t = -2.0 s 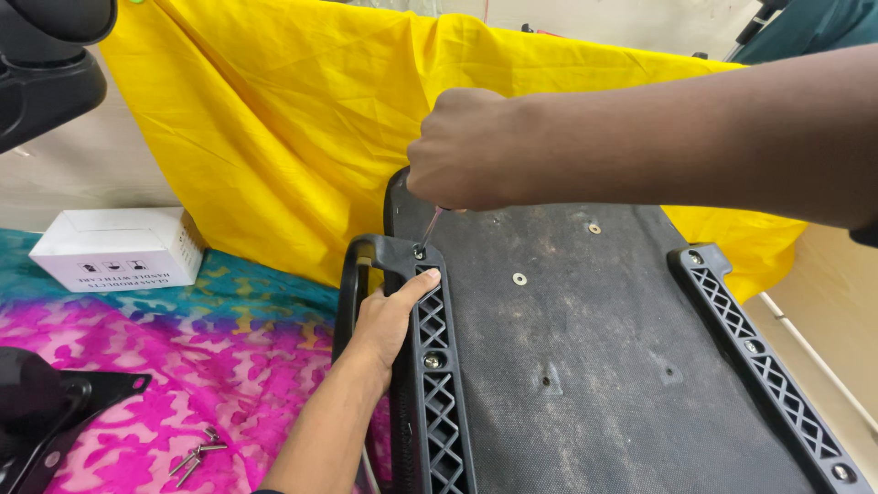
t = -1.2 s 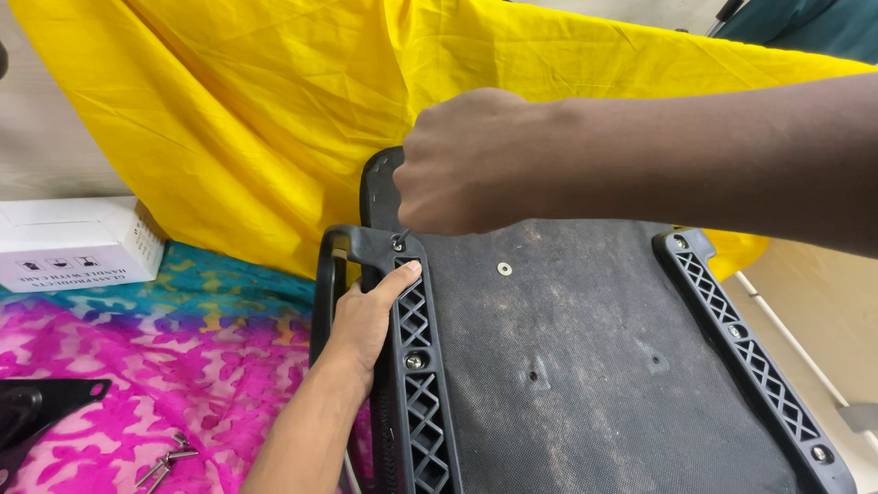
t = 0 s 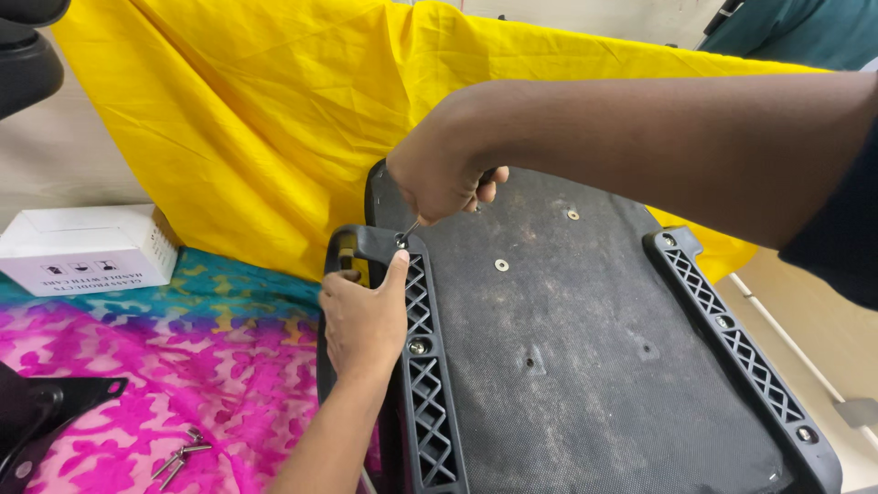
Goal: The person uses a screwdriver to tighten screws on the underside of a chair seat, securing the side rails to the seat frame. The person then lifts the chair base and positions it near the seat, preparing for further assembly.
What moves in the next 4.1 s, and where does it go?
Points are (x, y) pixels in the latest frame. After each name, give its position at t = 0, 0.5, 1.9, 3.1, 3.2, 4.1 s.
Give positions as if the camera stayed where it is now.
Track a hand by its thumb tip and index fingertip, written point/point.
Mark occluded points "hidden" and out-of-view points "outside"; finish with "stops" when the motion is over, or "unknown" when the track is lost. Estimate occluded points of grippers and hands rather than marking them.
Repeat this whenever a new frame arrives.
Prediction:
black-handled screwdriver: (418, 221) (423, 214) (432, 194) (446, 206) (448, 196) (443, 183)
left hand: (403, 261)/(347, 280) (409, 247)/(404, 236) (413, 233)/(408, 240) (417, 239)/(403, 244) (417, 239)/(402, 249) (409, 240)/(400, 229)
right hand: (436, 209)/(468, 213) (444, 210)/(465, 216) (458, 193)/(456, 186) (434, 199)/(439, 165) (445, 219)/(426, 171) (457, 199)/(428, 178)

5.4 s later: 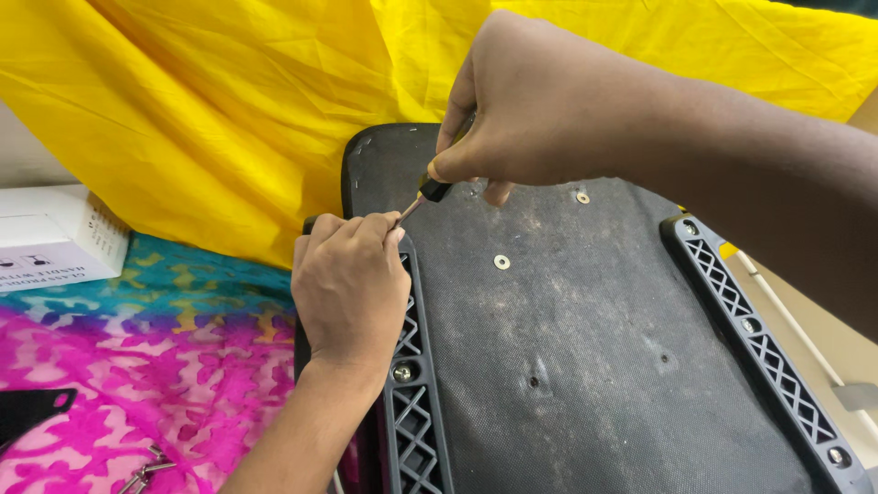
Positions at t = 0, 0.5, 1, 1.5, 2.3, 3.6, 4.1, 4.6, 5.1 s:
black-handled screwdriver: (435, 187) (466, 232) (562, 268) (566, 263) (573, 262) (579, 253) stops
black chair seat with armrests: (568, 324) (569, 339) (579, 346) (575, 338) (580, 339) (595, 341) (591, 337) (607, 346) (603, 342)
left hand: (397, 229)/(391, 222) (410, 245)/(392, 221) (434, 281)/(368, 230) (430, 294)/(343, 297) (431, 292)/(373, 304) (457, 335)/(398, 302) (329, 342)/(355, 366) (332, 345)/(389, 431) (354, 364)/(379, 392)
right hand: (448, 172)/(469, 168) (491, 259)/(496, 226) (569, 297)/(573, 269) (569, 295)/(578, 276) (574, 289)/(579, 278) (581, 282)/(582, 272) stops

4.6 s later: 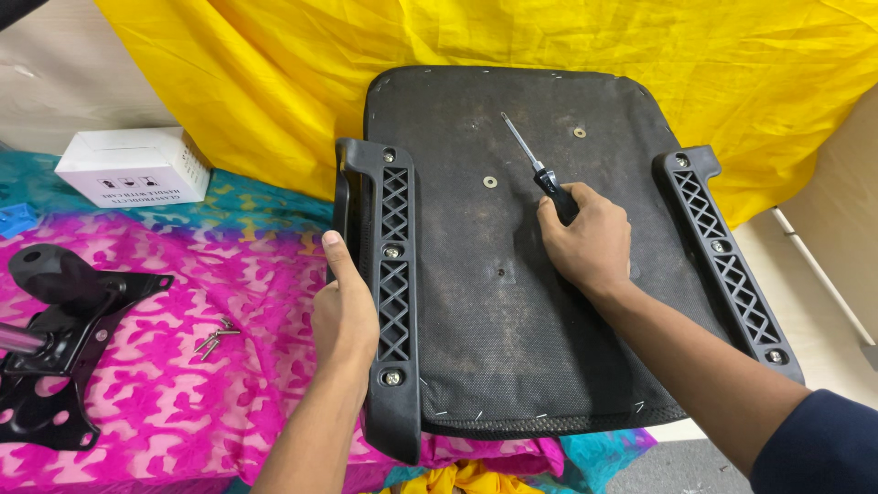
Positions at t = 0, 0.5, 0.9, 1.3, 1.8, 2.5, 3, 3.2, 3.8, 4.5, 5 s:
black-handled screwdriver: (545, 178) (542, 180) (541, 183) (541, 181) (544, 186) (536, 198) (519, 251) (499, 302) (468, 401) (469, 411) (468, 393)
black chair seat with armrests: (539, 244) (540, 243) (541, 243) (545, 243) (551, 249) (546, 250) (531, 262) (527, 280) (500, 284) stops
left hand: (328, 234)/(377, 312) (344, 251)/(376, 291) (349, 266)/(369, 297) (349, 268)/(372, 301) (366, 271)/(373, 308) (364, 284)/(397, 309) (375, 375)/(365, 327) (389, 436)/(361, 358) (380, 477)/(348, 381) (377, 478)/(372, 401) (377, 459)/(376, 407)
right hand: (543, 203)/(556, 199) (541, 203)/(554, 197) (541, 208)/(553, 201) (543, 208)/(553, 201) (547, 213)/(557, 202) (543, 226)/(550, 208) (543, 276)/(543, 233) (522, 320)/(520, 283) (479, 425)/(489, 375) (497, 426)/(534, 415) (490, 381)/(547, 396)

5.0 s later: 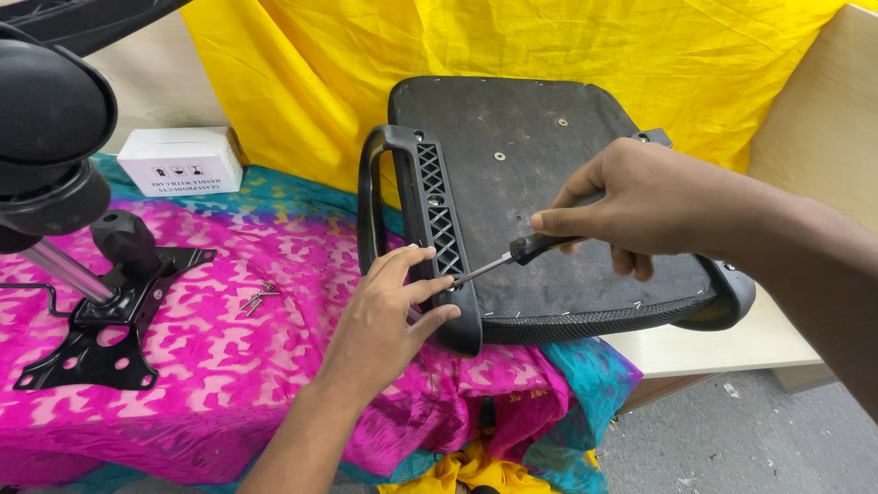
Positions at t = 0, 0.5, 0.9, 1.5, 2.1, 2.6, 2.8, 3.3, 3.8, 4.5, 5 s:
black-handled screwdriver: (525, 247) (517, 226) (512, 227) (528, 227) (524, 225) (516, 220) (516, 214) (493, 210) (477, 201) (483, 204) (502, 221)
left hand: (454, 316)/(449, 282) (452, 284)/(452, 275) (454, 286)/(452, 279) (455, 285)/(449, 273) (460, 281)/(447, 277) (461, 281)/(446, 275) (463, 282)/(426, 240) (458, 282)/(446, 275) (467, 292)/(425, 261) (494, 315)/(415, 235) (491, 293)/(400, 242)
right hand: (545, 225)/(577, 247) (516, 188)/(556, 193) (494, 173)/(538, 195) (519, 173)/(554, 198) (519, 158)/(556, 192) (544, 189)/(546, 178) (533, 184)/(538, 179) (478, 185)/(488, 170) (473, 179)/(473, 141) (462, 175)/(502, 154) (543, 228)/(555, 208)

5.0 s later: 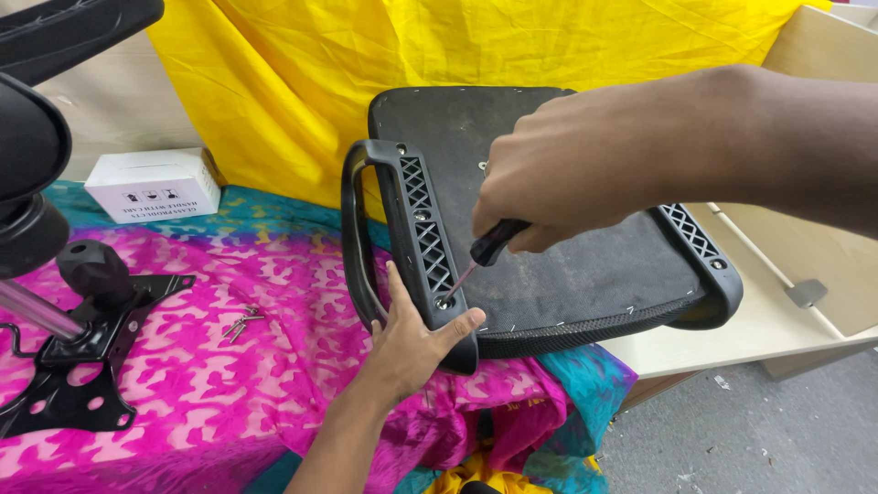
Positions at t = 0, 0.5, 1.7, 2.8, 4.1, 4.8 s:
black-handled screwdriver: (488, 246) (464, 282) (483, 256) (463, 262) (470, 261) (477, 254)
left hand: (480, 315)/(384, 264) (462, 306)/(384, 268) (473, 308)/(379, 266) (464, 300)/(372, 266) (464, 298)/(371, 267) (464, 292)/(378, 268)
right hand: (531, 251)/(541, 229) (515, 256)/(483, 270) (523, 248)/(514, 230) (476, 276)/(518, 248) (485, 277)/(513, 248) (510, 254)/(466, 242)

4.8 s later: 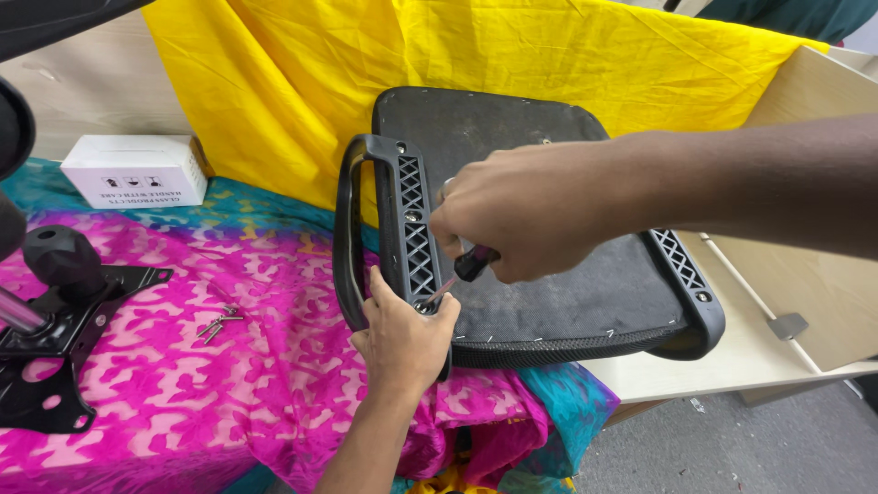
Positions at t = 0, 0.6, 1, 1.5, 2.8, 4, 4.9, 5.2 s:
black-handled screwdriver: (471, 263) (454, 273) (460, 265) (466, 256) (464, 253) (443, 263) (442, 282) (446, 263)
left hand: (453, 300)/(366, 270) (451, 297)/(364, 267) (450, 295)/(364, 262) (449, 298)/(367, 265) (450, 296)/(365, 264) (454, 317)/(368, 267) stops
right hand: (504, 266)/(459, 250) (490, 259)/(502, 234) (474, 282)/(524, 263) (501, 249)/(477, 239) (490, 263)/(461, 244) (465, 268)/(484, 260) (490, 252)/(494, 239) (474, 270)/(472, 251)

